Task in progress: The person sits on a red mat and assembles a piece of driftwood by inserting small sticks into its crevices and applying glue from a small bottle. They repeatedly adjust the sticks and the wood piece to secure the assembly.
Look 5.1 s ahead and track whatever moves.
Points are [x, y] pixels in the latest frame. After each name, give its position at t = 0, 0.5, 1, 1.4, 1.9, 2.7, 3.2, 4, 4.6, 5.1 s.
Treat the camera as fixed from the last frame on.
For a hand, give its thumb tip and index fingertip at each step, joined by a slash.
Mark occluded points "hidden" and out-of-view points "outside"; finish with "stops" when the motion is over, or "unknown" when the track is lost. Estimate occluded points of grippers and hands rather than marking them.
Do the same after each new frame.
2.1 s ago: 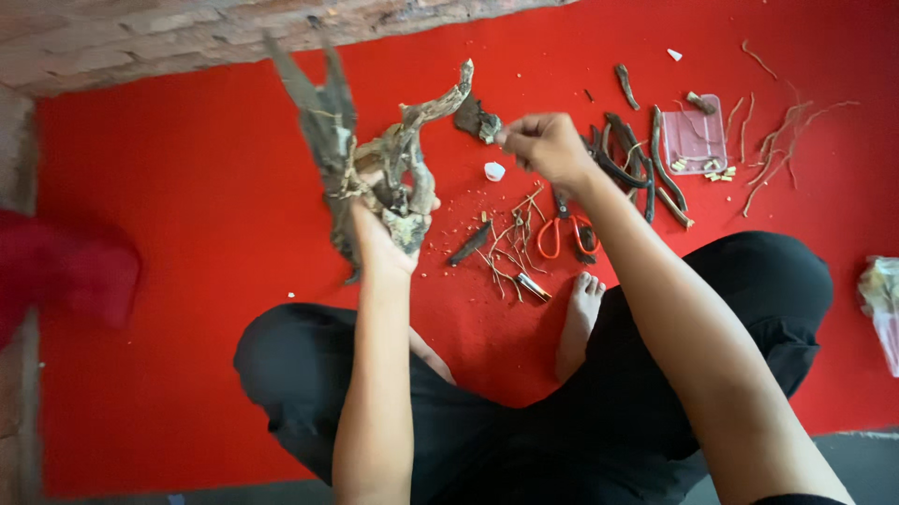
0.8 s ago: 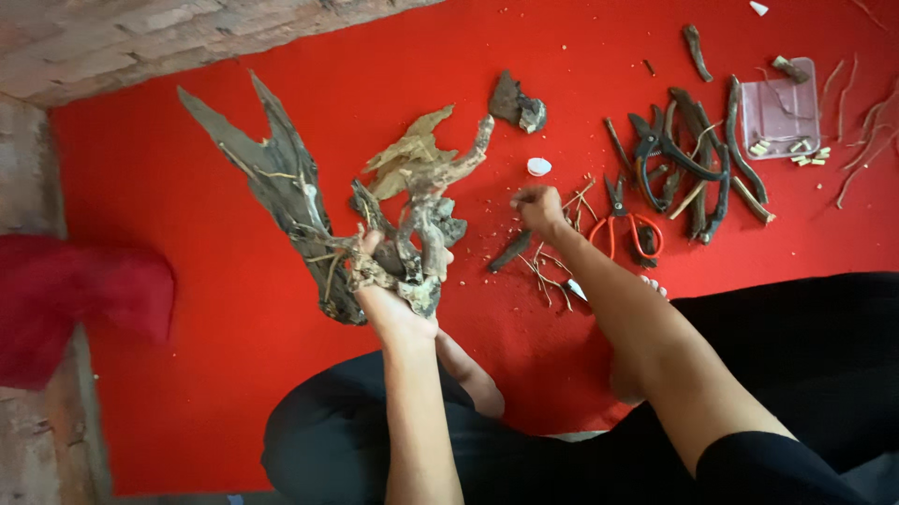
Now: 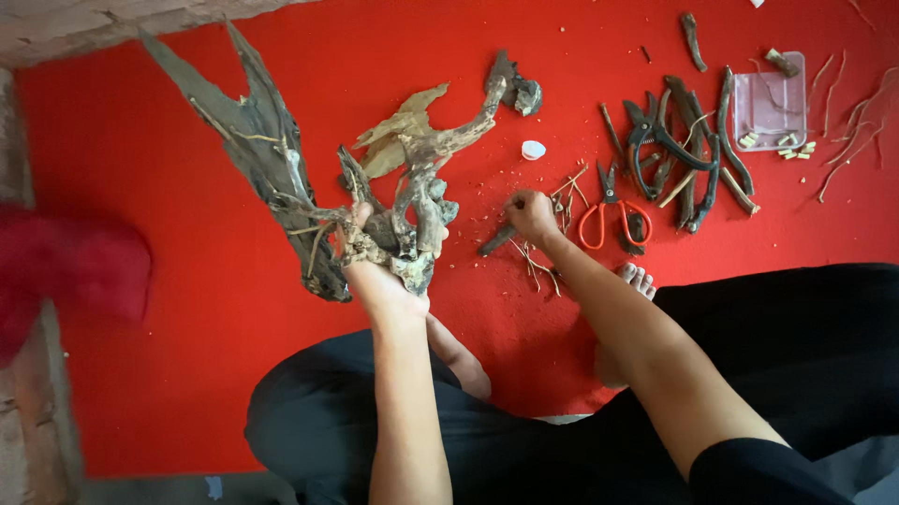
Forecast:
branched driftwood assembly: [344, 222] [345, 219] [345, 216] [347, 216] [349, 214] [359, 210] [344, 209] [335, 213] [331, 222] [331, 225]
short pale stub: hidden [489, 230] [503, 221] [513, 213] [527, 203] [511, 187] [469, 178] [418, 265] [399, 266] [400, 269]
left hand: [377, 185]/[373, 189] [372, 197]/[368, 204] [374, 195]/[370, 207] [375, 192]/[367, 206] [375, 190]/[366, 201] [395, 180]/[391, 195] [343, 193]/[375, 187] [350, 184]/[373, 186] [333, 191]/[360, 177] [334, 192]/[364, 193]
right hand: [505, 209]/[502, 208] [513, 229]/[512, 226] [491, 234]/[494, 230] [491, 218]/[489, 220] [530, 203]/[527, 201] [518, 187]/[512, 185] [477, 171]/[477, 160] [436, 263]/[432, 259] [419, 262]/[411, 267] [418, 260]/[411, 261]

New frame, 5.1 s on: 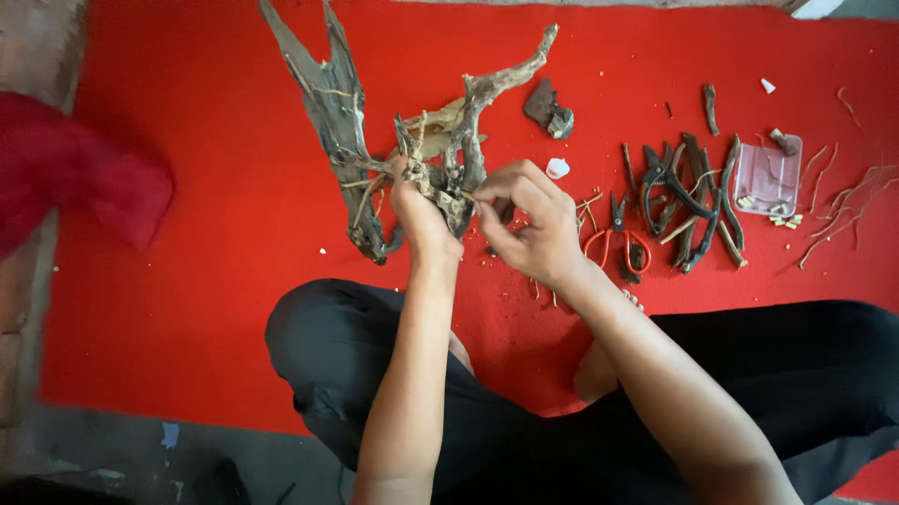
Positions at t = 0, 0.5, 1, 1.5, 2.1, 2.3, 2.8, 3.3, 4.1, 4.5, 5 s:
short pale stub: [469, 198] [526, 173] hidden hidden [509, 228] stops
left hand: [408, 138]/[432, 148] [404, 140]/[429, 130] [384, 137]/[403, 140] [417, 137]/[421, 150] [418, 135]/[417, 144] [420, 138]/[420, 143] [413, 148]/[421, 149] [407, 159]/[420, 143] [399, 146]/[409, 140] [400, 148]/[407, 147] [414, 154]/[418, 158]
right hand: [480, 199]/[476, 196] [537, 171]/[536, 162] [503, 244]/[500, 243] [491, 244]/[491, 247] [545, 211]/[540, 204] [555, 200]/[552, 196] [531, 179]/[532, 180] [511, 170]/[510, 166] [495, 190]/[482, 188] [476, 204]/[477, 199] [464, 203]/[465, 197]

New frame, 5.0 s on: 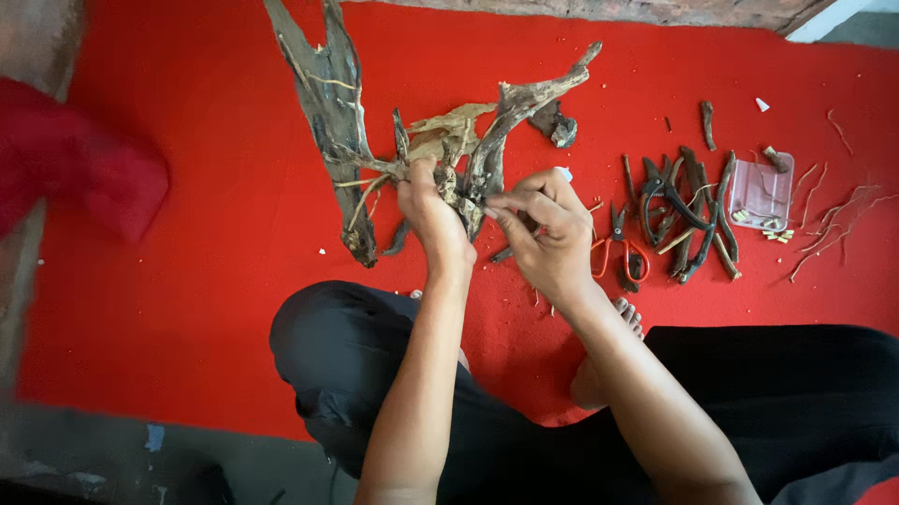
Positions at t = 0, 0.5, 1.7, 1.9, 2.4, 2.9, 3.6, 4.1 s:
branched driftwood assembly: [400, 168] [399, 170] [411, 165] [417, 165] [437, 158] [433, 162] [432, 164] [421, 166]
left hand: [436, 153]/[437, 158] [439, 151]/[440, 163] [440, 139]/[441, 141] [441, 140]/[447, 140] [466, 140]/[468, 139] [463, 138]/[469, 141] [457, 153]/[462, 150] [448, 147]/[449, 153]
right hand: [489, 204]/[491, 198] [488, 206]/[484, 199] [584, 149]/[583, 152] [576, 211]/[577, 216] [525, 262]/[529, 254] [555, 230]/[549, 233] [536, 272]/[537, 277] [536, 219]/[531, 210]

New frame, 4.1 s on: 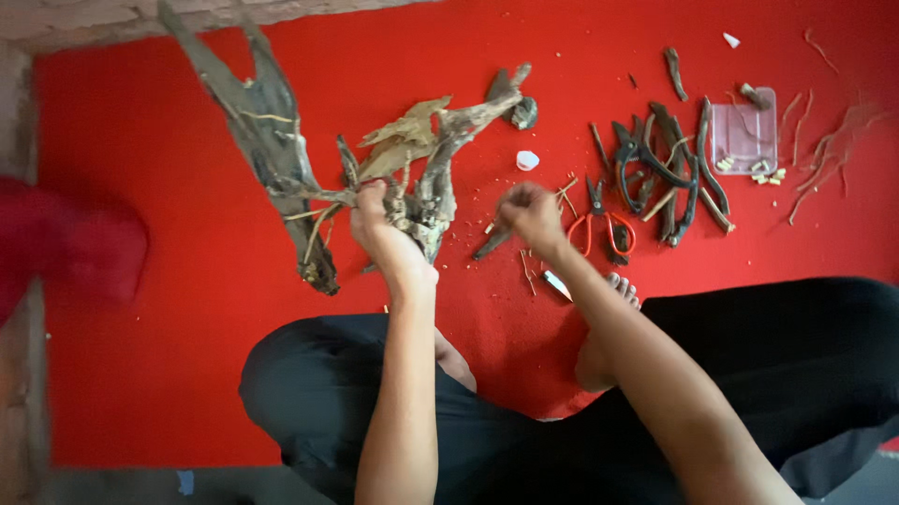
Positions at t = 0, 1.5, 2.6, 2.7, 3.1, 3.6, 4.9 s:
right hand: [503, 215]/[495, 207] [448, 242]/[451, 242] [454, 238]/[458, 238] [453, 240]/[459, 240] [457, 239]/[458, 247] [457, 242]/[462, 246] [460, 236]/[463, 236]

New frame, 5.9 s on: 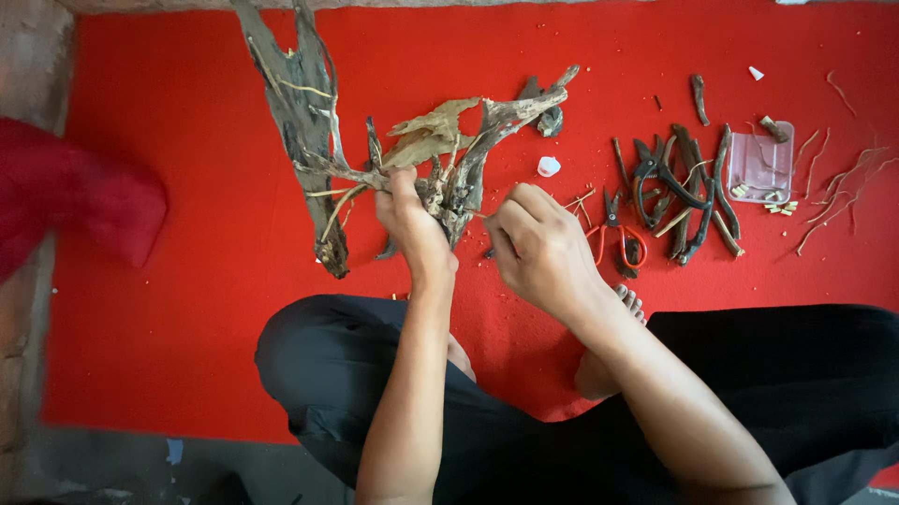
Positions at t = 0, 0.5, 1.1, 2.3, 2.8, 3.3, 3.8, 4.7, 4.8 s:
thin tan stick: [480, 215] [480, 217] [479, 218] [480, 218] [479, 217] [478, 218] [477, 217] [514, 177] [533, 171]
left hand: [422, 169]/[421, 175] [412, 160]/[414, 163] [407, 166]/[406, 171] [411, 166]/[411, 173] [413, 166]/[413, 170] [412, 162]/[412, 167] [409, 172]/[410, 177] [401, 167]/[406, 173] [405, 161]/[411, 169]
right hand: [494, 220]/[500, 232] [490, 223]/[495, 228] [489, 224]/[495, 226] [494, 227]/[497, 233] [492, 228]/[495, 229] [488, 230]/[492, 229] [487, 228]/[491, 227] [521, 190]/[526, 184] [543, 181]/[548, 177]

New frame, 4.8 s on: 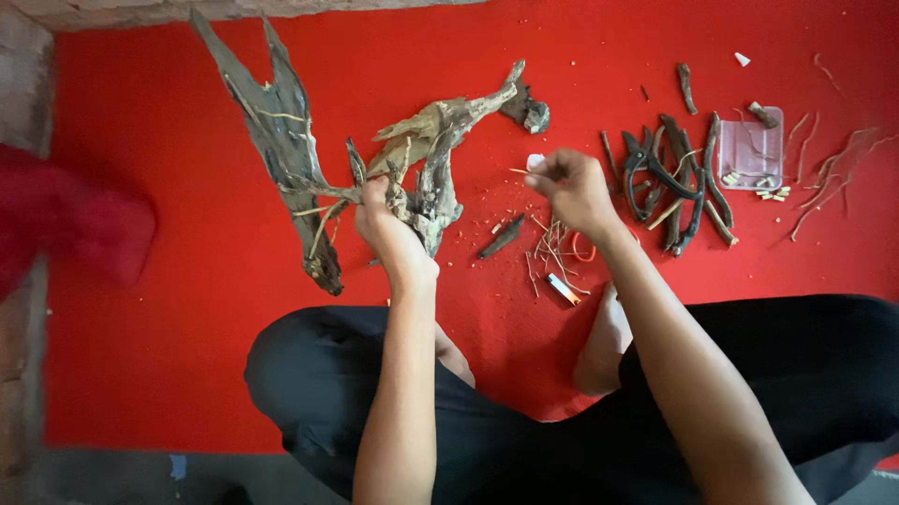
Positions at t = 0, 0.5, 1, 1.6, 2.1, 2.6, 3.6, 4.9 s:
branched driftwood assembly: [358, 194] [367, 188] [374, 183] [368, 189] [376, 190] stops
small white glue bottle: [535, 163] [535, 163] [539, 159] [583, 102] [527, 220] [506, 231] [499, 234] [533, 212]
left hand: [385, 171]/[394, 177] [394, 163]/[400, 169] [398, 164]/[400, 171] [395, 167]/[402, 181] [404, 181]/[400, 181] [413, 176]/[403, 175] stops
right hand: [530, 181]/[535, 176] [540, 212]/[553, 206] [534, 170]/[540, 164] [574, 121]/[599, 101] [521, 226]/[523, 202] [511, 229]/[510, 205] [507, 233]/[507, 210] [528, 220]/[528, 190]

